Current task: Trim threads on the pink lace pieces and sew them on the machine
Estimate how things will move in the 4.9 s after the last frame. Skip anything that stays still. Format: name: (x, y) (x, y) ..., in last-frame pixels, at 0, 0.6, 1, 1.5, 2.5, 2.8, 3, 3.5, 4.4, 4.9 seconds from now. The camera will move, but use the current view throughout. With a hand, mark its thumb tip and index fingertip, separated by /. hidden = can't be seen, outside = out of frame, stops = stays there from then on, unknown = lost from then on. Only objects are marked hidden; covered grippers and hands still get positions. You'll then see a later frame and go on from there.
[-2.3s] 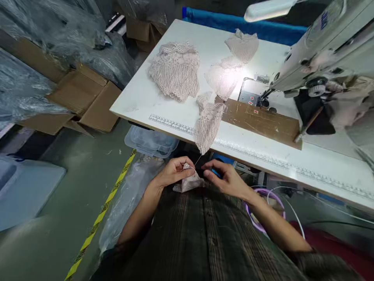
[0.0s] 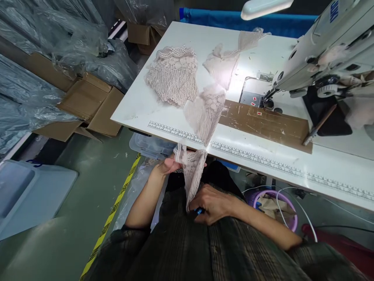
blue-handled thread snips: (198, 212) (212, 183) (208, 169) (197, 169) (195, 171) (198, 170) (197, 170) (214, 164) (195, 162) (191, 170)
pink lace piece: (192, 168) (185, 190) (184, 183) (181, 184) (181, 186) (180, 184) (182, 175) (187, 176) hidden hidden
pink lace piece: (206, 112) (195, 129) (195, 129) (195, 129) (195, 129) (195, 129) (195, 129) (195, 130) (184, 189) (184, 190)
pink lace piece: (222, 66) (213, 83) stops
pink lace piece: (250, 39) (245, 47) stops
left hand: (168, 164)/(199, 159) (193, 179)/(194, 174) (191, 177)/(185, 175) (192, 175)/(195, 173) (191, 174)/(190, 175) (189, 172)/(189, 172) (185, 158)/(186, 158) (190, 163)/(191, 158) (188, 173)/(188, 171) (188, 174)/(186, 175)
right hand: (196, 219)/(196, 219) (202, 189)/(198, 191) (203, 171)/(197, 172) (198, 169)/(199, 179) (195, 171)/(201, 182) (191, 175)/(195, 179) (186, 177)/(195, 176) (198, 162)/(194, 165) (196, 161)/(192, 170) (190, 169)/(190, 178)

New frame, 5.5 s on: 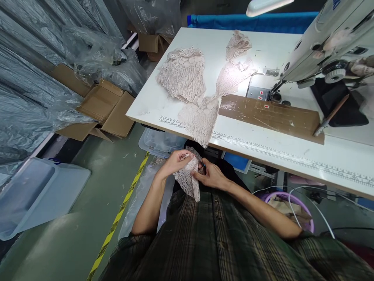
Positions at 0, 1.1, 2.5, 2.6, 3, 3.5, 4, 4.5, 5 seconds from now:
blue-handled thread snips: (202, 165) (205, 200) (207, 163) (210, 162) (231, 156) (215, 177) (212, 165) (205, 162) (207, 165)
pink lace piece: (200, 120) (197, 172) (191, 165) (193, 166) (201, 173) (201, 173) hidden hidden hidden
pink lace piece: (233, 77) (223, 120) (221, 121) (221, 121) (225, 128) (215, 160) (198, 187) (194, 171) (191, 171)
pink lace piece: (238, 45) (239, 81) (235, 81) (235, 81) (234, 89) (232, 118) (223, 134) stops
pink lace piece: hidden (242, 40) (239, 44) (239, 44) (238, 44) (234, 70) (230, 87) stops
pink lace piece: hidden hidden hidden hidden hidden (256, 32) (247, 47) stops
left hand: (194, 157)/(195, 159) (201, 162)/(200, 154) (196, 160)/(191, 151) (196, 158)/(191, 149) (208, 158)/(201, 165) (193, 149)/(199, 150) (203, 170)/(200, 166) (202, 166)/(203, 167) (199, 164)/(197, 168)
right hand: (192, 174)/(199, 170) (199, 214)/(196, 210) (201, 168)/(205, 165) (204, 165)/(208, 165) (215, 157)/(217, 154) (202, 187)/(203, 184) (214, 168)/(214, 176) (205, 159)/(204, 170) (198, 168)/(202, 172)

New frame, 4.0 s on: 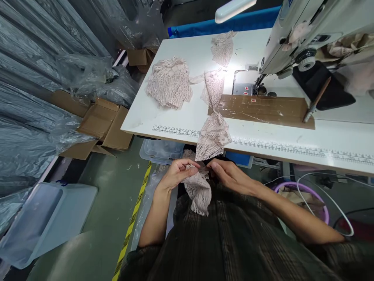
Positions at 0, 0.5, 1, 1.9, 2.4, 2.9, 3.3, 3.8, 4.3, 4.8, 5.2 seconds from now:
blue-handled thread snips: (208, 166) (202, 164) (204, 166) (217, 164) (214, 194) (202, 164) (198, 164) (209, 171) (212, 168) (204, 166) (201, 154)
pink lace piece: (198, 190) (192, 174) (190, 174) (190, 162) hidden hidden hidden hidden hidden hidden hidden
pink lace piece: (213, 137) (213, 137) (213, 137) (213, 160) (200, 195) (197, 176) (195, 177) (193, 173) (191, 181) hidden hidden
pink lace piece: (213, 87) (213, 87) (213, 87) (214, 108) (202, 130) (201, 131) (201, 131) (201, 131) (196, 142) (192, 182) (189, 179)
pink lace piece: (223, 48) (223, 48) (223, 48) (222, 65) (214, 83) (213, 84) (213, 84) (213, 84) (211, 91) (199, 121) (199, 121)
pink lace piece: hidden hidden hidden (229, 36) (226, 47) (223, 49) (223, 49) (223, 49) (221, 50) (210, 75) (210, 75)
left hand: (199, 172)/(198, 169) (198, 168)/(200, 169) (196, 167)/(195, 171) (212, 192)/(210, 192) (198, 173)/(203, 168) (201, 170)/(201, 170) (199, 169)/(197, 171) (193, 162)/(191, 159) (184, 160)/(197, 154) (195, 168)/(196, 165) (195, 165)/(194, 166)
right hand: (209, 169)/(212, 177) (201, 161)/(202, 172) (196, 171)/(201, 174) (209, 167)/(217, 173) (207, 203)/(208, 205) (202, 165)/(213, 177) (196, 164)/(207, 175) (202, 175)/(206, 173) (199, 169)/(205, 177) (205, 169)/(202, 176) (199, 154)/(202, 166)

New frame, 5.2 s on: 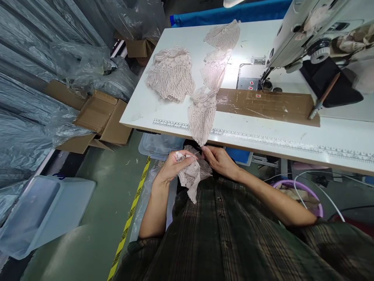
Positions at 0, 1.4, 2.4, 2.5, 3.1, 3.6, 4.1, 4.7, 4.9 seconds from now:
blue-handled thread snips: (203, 150) (217, 165) (259, 138) (259, 139) (261, 143) (229, 159) (224, 163) (209, 158) (206, 160)
pink lace piece: (191, 174) hidden (169, 62) (171, 72) stops
pink lace piece: (202, 115) (202, 115) (202, 115) (202, 115) (199, 118) (213, 175) (206, 175) (200, 169) (200, 169)
pink lace piece: (215, 69) (215, 69) (215, 69) (215, 69) (215, 69) (211, 108) (207, 119) stops
pink lace piece: (224, 35) (224, 35) (224, 35) (224, 35) (224, 35) (216, 63) (213, 75) stops
pink lace piece: hidden hidden hidden hidden hidden (239, 21) (232, 36) stops
right hand: (201, 150)/(204, 162) (208, 165)/(205, 166) (250, 137)/(246, 132) (249, 139)/(246, 131) (250, 141)/(245, 139) (216, 162)/(216, 166) (215, 166)/(212, 171) (208, 154)/(211, 166) (206, 159)/(214, 170)

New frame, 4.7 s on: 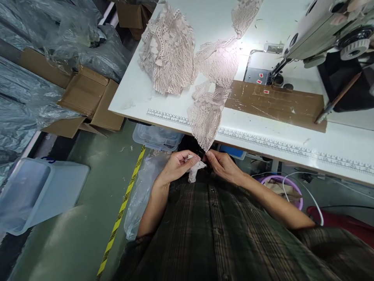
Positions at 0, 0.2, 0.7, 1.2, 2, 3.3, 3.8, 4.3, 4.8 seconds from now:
blue-handled thread snips: (205, 156) (202, 158) (215, 167) (225, 153) (212, 151) (201, 166) (212, 142) (198, 201) (203, 151)
pink lace piece: (195, 167) (195, 167) (188, 166) (183, 165) (182, 173) hidden hidden hidden hidden
pink lace piece: (207, 114) (207, 114) (207, 114) (207, 117) (192, 157) (184, 164) (188, 168) hidden hidden
pink lace piece: (219, 62) (219, 62) (219, 62) (219, 62) (219, 62) (219, 62) (204, 107) (188, 172) (188, 161)
pink lace piece: (246, 14) (246, 14) (246, 14) (246, 14) (246, 14) (246, 14) (246, 14) (213, 111) (213, 108)
pink lace piece: hidden hidden hidden hidden (239, 10) (239, 10) (239, 10) (216, 58) (218, 57)
left hand: (201, 160)/(199, 162) (201, 162)/(198, 163) (192, 152)/(192, 153) (186, 147)/(188, 143) (202, 152)/(202, 152) (189, 152)/(190, 149) (190, 155)/(189, 146) (195, 165)/(199, 150) (199, 152)/(197, 153)
right hand: (205, 153)/(206, 164) (203, 158)/(209, 169) (204, 171)/(207, 169) (208, 151)/(208, 158) (212, 150)/(205, 158) (193, 171)/(199, 168) (211, 142)/(206, 133) (196, 206)/(185, 207) (205, 148)/(201, 156)

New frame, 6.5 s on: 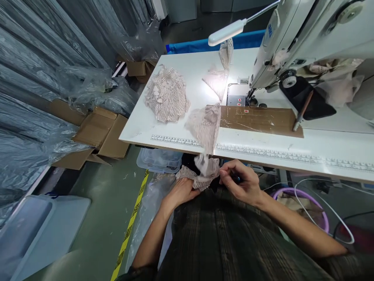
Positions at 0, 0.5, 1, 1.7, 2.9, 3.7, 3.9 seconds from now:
blue-handled thread snips: (235, 176) (215, 174) (217, 193) (204, 174) (226, 170) (214, 201) (218, 188)
pink lace piece: (206, 172) (209, 183) (198, 192) (195, 186) (193, 187) hidden hidden
pink lace piece: (205, 126) (206, 129) (197, 143) (198, 140) (198, 140) (199, 197) (201, 191)
pink lace piece: (216, 83) (217, 86) (213, 96) (212, 95) (212, 95) (207, 132) (207, 129)
pink lace piece: (226, 54) (228, 60) (225, 67) (223, 68) (223, 68) (225, 97) (224, 96)
left hand: (199, 191)/(194, 196) (206, 204)/(200, 205) (203, 183)/(203, 185) (201, 177)/(199, 179) (204, 170)/(201, 166) (201, 177)/(210, 176) (203, 178)/(203, 180)
right hand: (221, 176)/(222, 176) (207, 176)/(210, 179) (207, 197)/(207, 201) (203, 172)/(205, 183) (215, 169)/(214, 171) (210, 205)/(214, 209) (211, 192)/(208, 194)

